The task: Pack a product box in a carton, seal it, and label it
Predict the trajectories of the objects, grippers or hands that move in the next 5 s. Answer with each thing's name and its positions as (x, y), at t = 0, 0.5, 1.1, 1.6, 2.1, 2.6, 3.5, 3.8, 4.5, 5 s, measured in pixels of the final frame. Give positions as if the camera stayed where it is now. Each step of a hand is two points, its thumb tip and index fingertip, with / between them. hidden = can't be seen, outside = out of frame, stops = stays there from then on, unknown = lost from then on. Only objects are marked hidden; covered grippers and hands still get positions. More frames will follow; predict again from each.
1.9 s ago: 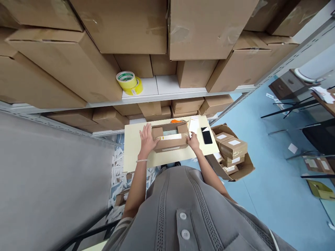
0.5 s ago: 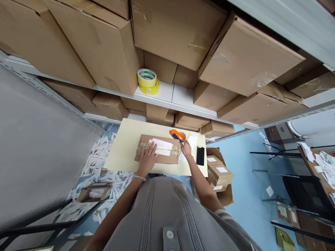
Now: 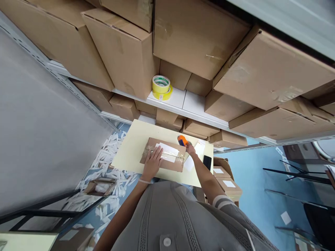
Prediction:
orange and blue tape dispenser: (186, 141) (186, 141) (182, 154) (178, 156) (177, 156) (178, 155) (178, 155) (179, 156) (205, 161) (196, 163)
left hand: (162, 159)/(164, 149) (161, 160)/(163, 149) (163, 159)/(164, 150) (170, 151)/(172, 152) unknown

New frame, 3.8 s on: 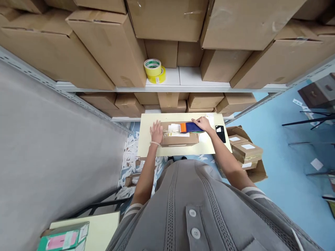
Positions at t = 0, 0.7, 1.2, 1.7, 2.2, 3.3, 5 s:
brown cardboard carton: (178, 134) (180, 134) (180, 133) (181, 133) (181, 133) (179, 133) (176, 141)
orange and blue tape dispenser: (191, 128) (215, 125) (208, 131) (206, 134) (200, 123) (196, 123) (196, 123)
left hand: (163, 128)/(162, 123) (170, 130)/(171, 123) (170, 130)/(169, 123) (170, 130)/(170, 123) (170, 130)/(170, 123) (163, 127)/(163, 129) (149, 140)/(160, 142)
right hand: (191, 118)/(199, 127) (217, 116)/(222, 125) (207, 124)/(213, 127) (205, 128)/(209, 129) (202, 124)/(203, 127) (194, 125)/(193, 124) unknown

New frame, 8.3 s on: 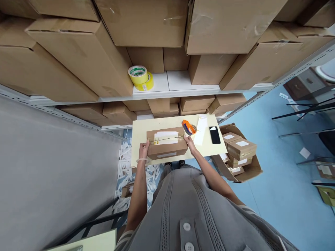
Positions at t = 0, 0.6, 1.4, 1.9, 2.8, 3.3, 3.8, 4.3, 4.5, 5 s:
white shipping label: (200, 132) (200, 132) (200, 132) (202, 130) (201, 129) (201, 128) (204, 132) (202, 138) (195, 139) (175, 143)
left hand: (149, 141)/(146, 147) (151, 144)/(149, 145) (203, 142)/(202, 137) (203, 136)/(204, 133) (207, 132)/(206, 133) (208, 134)/(207, 135) (207, 140)/(205, 143) (195, 139)/(195, 141) (188, 139)/(186, 142) (167, 144)/(160, 144)
right hand: (184, 136)/(185, 141) (187, 138)/(187, 144) (199, 130)/(204, 130) (204, 130)/(206, 132) (205, 130)/(207, 132) (205, 130)/(208, 132) (205, 127)/(205, 128) (206, 127)/(206, 127) (208, 125)/(208, 125) (182, 134)/(183, 132)

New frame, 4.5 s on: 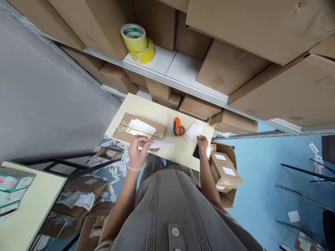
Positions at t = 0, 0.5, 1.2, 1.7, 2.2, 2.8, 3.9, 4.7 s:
white shipping label: (162, 144) (138, 136) (126, 123) (140, 131) (140, 131) (141, 132) (140, 132) (138, 130)
left hand: (151, 140)/(148, 142) (128, 133)/(123, 129) (114, 121)/(113, 113) (128, 132)/(130, 125) (128, 131)/(132, 125) (129, 132)/(137, 126) (131, 134)/(135, 124) (138, 135)/(141, 125)
right hand: (198, 136)/(199, 136) (149, 132)/(154, 130) (137, 121)/(143, 124) (153, 129)/(154, 131) (153, 129)/(155, 130) (154, 130)/(157, 129) (150, 141)/(153, 129) (142, 138)/(145, 126)

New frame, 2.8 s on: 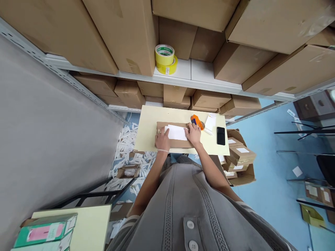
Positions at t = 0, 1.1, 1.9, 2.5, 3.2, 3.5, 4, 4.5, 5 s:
brown cardboard carton: (175, 135) (175, 135) (175, 135) (175, 135) (175, 136) (170, 137) (217, 150) (262, 178) (261, 136)
white shipping label: (177, 132) (177, 132) (177, 130) (177, 130) (177, 133) (174, 134) (223, 149) (266, 170) (259, 131)
left hand: (167, 136)/(170, 130) (167, 137)/(167, 128) (175, 136)/(174, 127) (172, 137)/(168, 127) (156, 140)/(153, 135) (152, 142)/(150, 139) (203, 151)/(198, 146) (244, 176)/(240, 172) (252, 157)/(247, 149)
right hand: (186, 129)/(187, 127) (185, 139)/(184, 128) (179, 138)/(178, 127) (183, 141)/(186, 131) (193, 138)/(196, 136) (188, 141)/(192, 139) (240, 162)/(237, 160) (291, 176)/(284, 180) (283, 149)/(285, 151)

